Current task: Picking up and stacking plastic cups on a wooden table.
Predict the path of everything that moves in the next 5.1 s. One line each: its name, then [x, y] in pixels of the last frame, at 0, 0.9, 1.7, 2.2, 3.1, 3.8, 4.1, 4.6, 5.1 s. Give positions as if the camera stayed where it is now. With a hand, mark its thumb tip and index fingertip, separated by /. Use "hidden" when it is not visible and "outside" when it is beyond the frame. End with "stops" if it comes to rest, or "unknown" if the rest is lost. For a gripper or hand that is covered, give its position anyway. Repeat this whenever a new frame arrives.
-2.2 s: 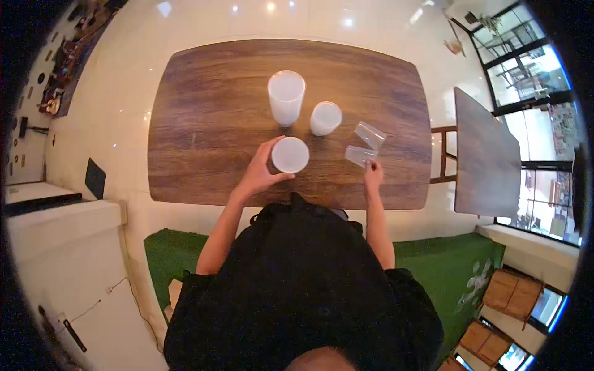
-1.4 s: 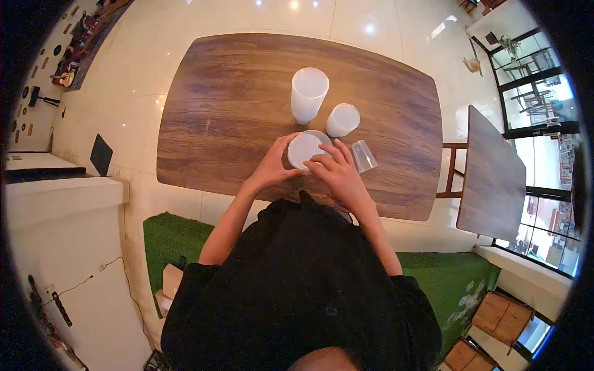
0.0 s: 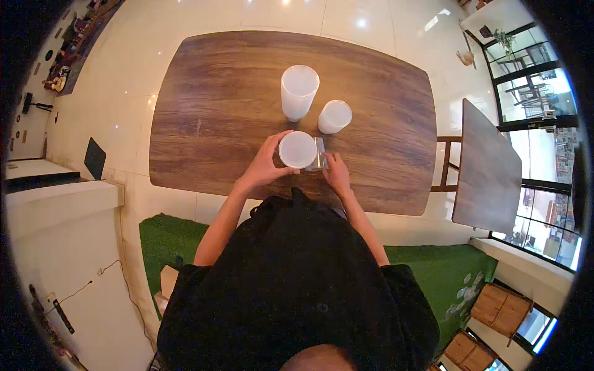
clear plastic cup: [316, 154] [315, 151] [298, 149] hidden hidden hidden hidden hidden hidden
left hand: [299, 172]/[291, 132] [302, 171]/[294, 131] [297, 169]/[291, 132] [284, 171]/[281, 149] [308, 189]/[306, 182] [385, 191]/[380, 186] [406, 244]/[404, 243] [370, 275]/[369, 275] [333, 281]/[351, 289]
right hand: [323, 167]/[327, 153] [328, 141]/[324, 135] [300, 161]/[306, 131] [363, 175]/[364, 170] [365, 268]/[366, 266] [360, 288]/[355, 289] [349, 284]/[341, 285] [336, 265]/[328, 266] [289, 309]/[281, 309]

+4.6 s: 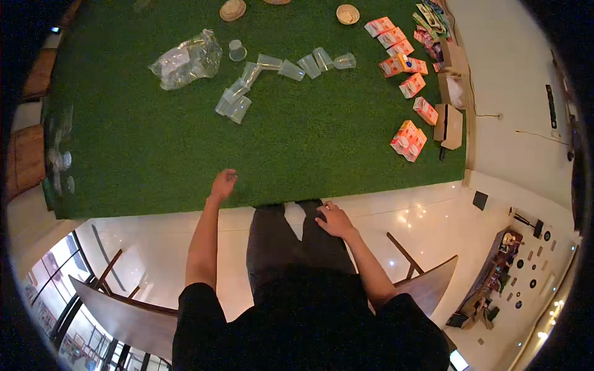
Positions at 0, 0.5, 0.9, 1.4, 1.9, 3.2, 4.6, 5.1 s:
clear plastic cup: [344, 61] [344, 61] [345, 62] [328, 83] [323, 63] [330, 71] [339, 168] [337, 168]
clear plastic cup: [323, 59] [323, 59] [323, 59] [323, 59] [311, 38] [335, 114] [342, 208] [341, 209]
clear plastic cup: [309, 66] [309, 66] [309, 66] [309, 66] [309, 66] [328, 98] hidden hidden
clear plastic cup: [291, 70] [291, 70] [291, 70] [291, 70] [291, 70] [291, 70] [271, 71] [255, 64]
clear plastic cup: [270, 62] [270, 62] [270, 62] [270, 62] [270, 62] [270, 62] [253, 87] hidden
left hand: [235, 179]/[233, 173] [275, 146]/[242, 133] [280, 129]/[241, 121] [279, 133]/[239, 125] unknown
right hand: [317, 220]/[320, 209] [339, 108]/[345, 103] [346, 59]/[357, 53] [333, 66]/[331, 76] [316, 44]/[311, 47] [344, 89]/[340, 93] [349, 188]/[348, 191] [348, 188]/[346, 190]

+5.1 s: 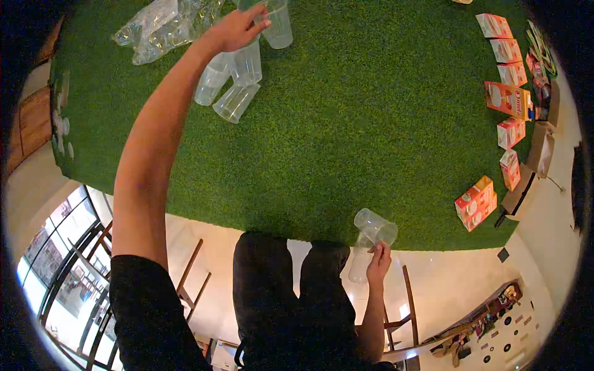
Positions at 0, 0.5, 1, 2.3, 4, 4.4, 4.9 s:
clear plastic cup: [375, 227] [373, 227] [349, 183] [235, 95] [302, 315] [285, 305] [295, 324]
clear plastic cup: [360, 263] [358, 265] [335, 233] hidden [204, 367] outside [295, 369]
clear plastic cup: hidden hidden [335, 205] [163, 134] outside outside outside
clear plastic cup: [277, 24] [232, 42] [164, 49] hidden [227, 335] [292, 346] [337, 339]
clear plastic cup: hidden hidden hidden [149, 140] outside outside outside
clear plastic cup: [246, 63] [212, 83] [159, 82] [172, 122] [248, 361] [303, 364] [328, 356]
clear plastic cup: [219, 67] [195, 86] [167, 99] hidden [237, 370] outside [317, 366]
clear plastic cup: [208, 88] [187, 99] [177, 107] hidden [236, 360] [283, 369] [309, 362]
left hand: [269, 24]/[263, 14] [222, 43]/[219, 30] [153, 60]/[151, 58] [147, 130]/[153, 120] [241, 351]/[238, 333] [307, 347]/[300, 343] [344, 338]/[334, 334]
right hand: [379, 245]/[376, 244] [377, 245]/[374, 244] [356, 206]/[354, 204] [195, 84]/[195, 91] [240, 323]/[240, 321] [259, 327]/[265, 322] [288, 337]/[293, 332]

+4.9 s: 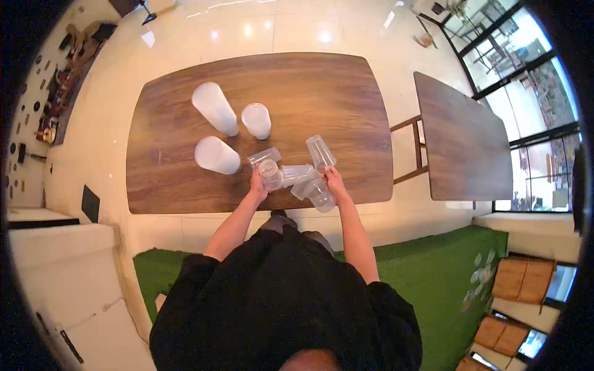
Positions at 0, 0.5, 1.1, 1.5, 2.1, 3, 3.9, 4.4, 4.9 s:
clear plastic cup: [321, 197] [331, 169] [334, 178] [335, 186] [339, 156] [345, 152] stops
clear plastic cup: [321, 152] [321, 134] [318, 123] stops
clear plastic cup: [305, 186] [311, 157] [331, 144] [331, 144] [331, 144] [328, 176] [330, 192] stops
clear plastic cup: [265, 157] [263, 168] [251, 174] [254, 176] [268, 163] [286, 138] [292, 155] stops
clear plastic cup: [281, 176] [279, 179] [278, 180] [287, 183] [287, 183] [287, 183] [292, 184] stops
clear plastic cup: [295, 174] [290, 164] [289, 162] [297, 162] [297, 162] [297, 162] [312, 153] [309, 134] [311, 144]
clear plastic cup: [304, 173] [296, 157] [292, 154] [300, 155] [300, 155] [300, 155] [318, 150] [304, 147] [305, 159]
left hand: [258, 164]/[270, 164] [256, 178]/[265, 179] [243, 179]/[252, 183] [238, 183]/[242, 190] [272, 169]/[250, 150] [289, 148]/[280, 133] [291, 194]/[282, 170] [293, 147]/[297, 141] [295, 156]/[300, 156]
right hand: [325, 166]/[320, 170] [325, 142]/[321, 145] [329, 142]/[329, 143] [336, 194]/[346, 175] [341, 160]/[337, 144] [325, 180]/[321, 169] [323, 164]/[313, 148] [322, 143]/[315, 136] [327, 143]/[321, 143]

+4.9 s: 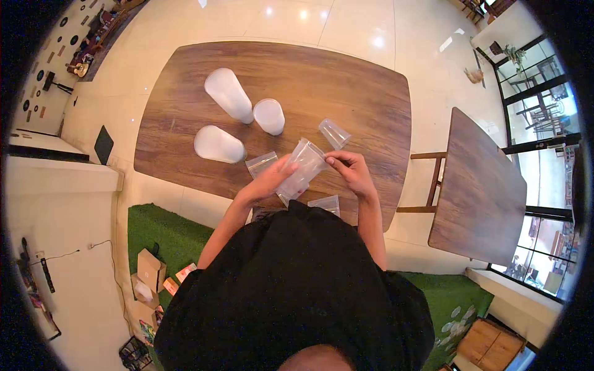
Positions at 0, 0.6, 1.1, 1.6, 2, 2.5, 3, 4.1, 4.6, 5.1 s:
clear plastic cup: [296, 159] [296, 159] [296, 159] [296, 159] [296, 159] [296, 159] [296, 159] [307, 159] [306, 132] [289, 166]
clear plastic cup: [305, 161] [330, 127] [281, 154] [236, 123] [192, 143] [201, 140] hidden hidden hidden hidden
clear plastic cup: [296, 174] [276, 158] [271, 166] [218, 186] [214, 181] [224, 177] [225, 179] [247, 192] [256, 188] [272, 184]
left hand: [295, 164]/[303, 163] [285, 175]/[273, 144] [292, 182]/[280, 148] [252, 197]/[232, 170] [245, 189]/[229, 161] [248, 191]/[233, 161] [251, 190]/[227, 166] [257, 190]/[253, 183] [257, 182]/[268, 178] [276, 178]/[288, 177]
right hand: [333, 158]/[328, 156] [363, 140]/[359, 134] [316, 163]/[312, 159] [292, 122]/[287, 117] [237, 141]/[226, 139] [216, 147]/[203, 131] [237, 160]/[230, 144] [300, 172]/[292, 169] [319, 140]/[317, 135] [307, 160]/[301, 161]

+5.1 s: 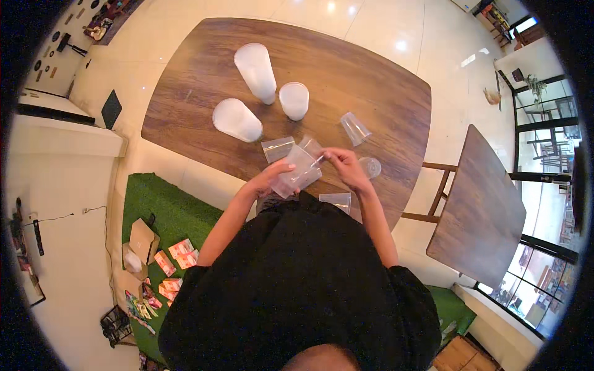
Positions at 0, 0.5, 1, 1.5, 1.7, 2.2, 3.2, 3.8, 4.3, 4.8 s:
clear plastic cup: [306, 155] [293, 171] hidden hidden hidden hidden hidden hidden hidden hidden
clear plastic cup: [278, 149] [278, 149] [278, 149] [278, 149] [278, 149] [278, 149] [304, 143] [328, 142] [303, 181] hidden
clear plastic cup: [306, 176] [307, 174] [307, 173] [331, 127] [309, 149] [296, 172] hidden hidden hidden hidden
clear plastic cup: [292, 173] [288, 177] [260, 169] [286, 170] [293, 170] [291, 178] [261, 176] [289, 170] [292, 186] [283, 172]
left hand: [292, 165]/[303, 166] [295, 170]/[300, 161] [257, 161]/[263, 158] [285, 164]/[289, 155] [295, 166]/[295, 151] [299, 176]/[295, 155] [256, 169]/[265, 170] [286, 162]/[295, 164] [298, 182]/[304, 173] [283, 164]/[287, 161]
right hand: [327, 152]/[320, 152] [310, 161]/[301, 168] [296, 187]/[291, 182] [350, 132]/[347, 131] [331, 148]/[329, 145] [315, 170]/[310, 171] [299, 156]/[296, 154] [351, 151]/[348, 144] [322, 186]/[313, 182] [347, 190]/[354, 191]

